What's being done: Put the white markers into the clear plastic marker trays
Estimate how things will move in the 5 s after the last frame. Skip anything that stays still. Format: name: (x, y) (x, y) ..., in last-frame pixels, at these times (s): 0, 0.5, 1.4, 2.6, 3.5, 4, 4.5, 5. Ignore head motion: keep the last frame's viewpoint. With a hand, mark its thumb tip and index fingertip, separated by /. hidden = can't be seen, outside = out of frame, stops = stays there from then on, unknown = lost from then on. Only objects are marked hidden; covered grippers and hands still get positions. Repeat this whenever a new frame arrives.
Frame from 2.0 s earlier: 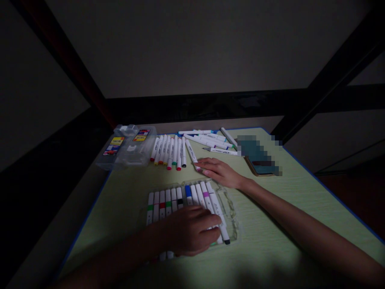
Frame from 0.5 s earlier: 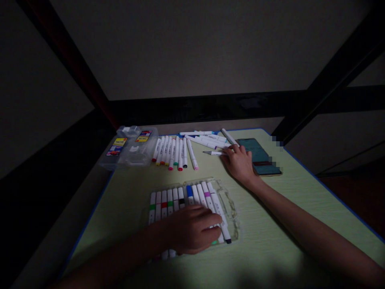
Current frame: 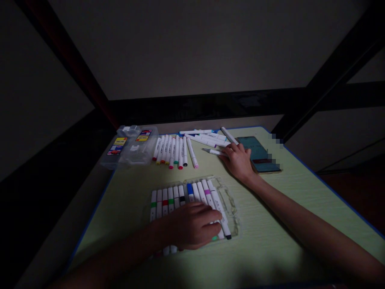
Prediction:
white marker with dark blue end and gray tip: (217, 153) (217, 151) (202, 165) (223, 204) (227, 204) stops
left hand: (214, 229)/(215, 230) (212, 228)/(216, 229) (193, 170)/(191, 161) (214, 181)/(211, 182) (216, 186)/(220, 177) (214, 191)/(224, 184) stops
right hand: (222, 155)/(223, 154) (222, 155)/(222, 153) (202, 166)/(204, 168) (237, 241)/(244, 238) (234, 237)/(244, 235) (236, 233)/(245, 234) (236, 234)/(244, 230) (236, 233)/(244, 231)

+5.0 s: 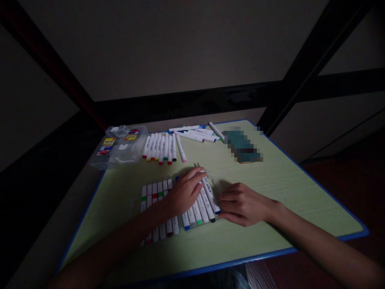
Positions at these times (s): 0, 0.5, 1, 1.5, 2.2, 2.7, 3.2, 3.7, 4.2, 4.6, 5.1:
right hand: (219, 217)/(228, 215) (220, 217)/(231, 217) (221, 220)/(222, 209) (222, 223)/(208, 192) (222, 224)/(208, 194) (222, 226)/(210, 196) (221, 224)/(226, 207) (222, 227)/(230, 211) (221, 224)/(230, 211) stops

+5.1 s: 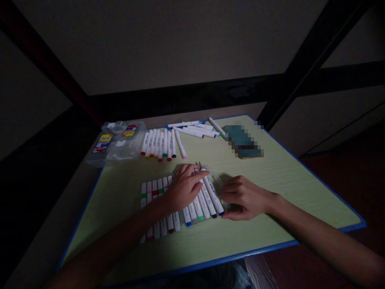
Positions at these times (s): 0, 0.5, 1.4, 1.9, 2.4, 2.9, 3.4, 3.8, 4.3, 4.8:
white marker with dark blue end and gray tip: (212, 191) (212, 189) (208, 186) (204, 177) (180, 161) (156, 144) (156, 143) (157, 143) (157, 145) (157, 148)
left hand: (200, 183)/(210, 173) (199, 182)/(209, 172) (197, 180)/(207, 170) (205, 181)/(207, 165) (182, 157)/(178, 145) (159, 143)/(152, 137) (156, 140)/(155, 135) (157, 141)/(155, 137) (157, 141)/(158, 140) (157, 137)/(160, 138)
right hand: (221, 217)/(230, 208) (221, 214)/(230, 207) (219, 215)/(209, 201) (216, 211)/(206, 198) (219, 190)/(208, 185) (220, 185)/(210, 183) (220, 187)/(214, 188) stops

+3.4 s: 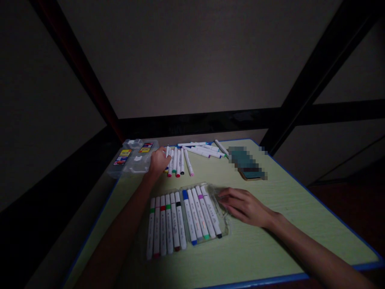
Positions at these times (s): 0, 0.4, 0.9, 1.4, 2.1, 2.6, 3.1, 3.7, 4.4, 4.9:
white marker with purple ends: (199, 152) (199, 152) (199, 152) (199, 152) (199, 152) (197, 151) (195, 155) (194, 158) (198, 161) (208, 172)
left hand: (168, 156)/(167, 152) (168, 157)/(167, 154) (168, 157)/(169, 156) (169, 154)/(172, 155) (182, 163)/(184, 164) (181, 162)/(183, 163) (181, 162)/(183, 163) (177, 147)/(179, 143) (180, 146)/(178, 146) (185, 181)/(185, 172)
right hand: (227, 205)/(221, 207) (226, 208)/(220, 207) (226, 208)/(220, 207) (226, 208)/(220, 207) (215, 165)/(213, 166) (205, 156)/(206, 154) (198, 158)/(202, 161) (202, 163)/(206, 172) (213, 177)/(212, 172) (231, 165)/(228, 165)

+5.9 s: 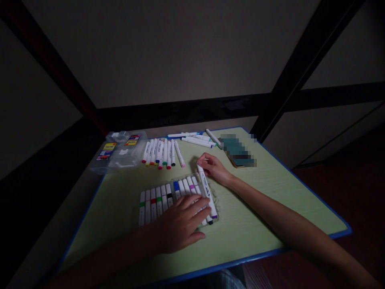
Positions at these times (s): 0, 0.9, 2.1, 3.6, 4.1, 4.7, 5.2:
left hand: (205, 240)/(212, 213) (206, 243)/(216, 217) (205, 239)/(220, 223) stops
right hand: (197, 163)/(201, 165) (195, 169)/(196, 171) (194, 170)/(195, 173) (193, 171)/(196, 173) (193, 171)/(196, 172) (193, 170)/(194, 171) (196, 167)/(193, 168)

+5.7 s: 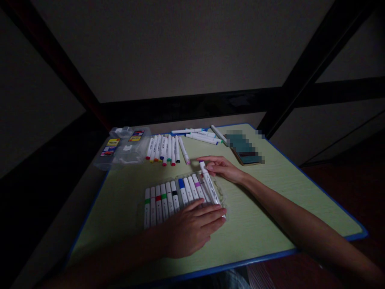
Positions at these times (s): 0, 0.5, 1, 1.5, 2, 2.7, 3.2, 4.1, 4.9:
white marker with purple ends: (212, 188) (211, 186) (211, 186) (211, 186) (211, 186) (212, 161) (197, 152) (187, 152) (185, 150)
right hand: (205, 170)/(196, 161) (222, 196)/(198, 159) (219, 198)/(195, 175) (218, 198)/(194, 174) (219, 201)/(194, 174) (213, 163)/(209, 159) (199, 153)/(197, 154) (187, 151)/(189, 155) (185, 147)/(188, 151)

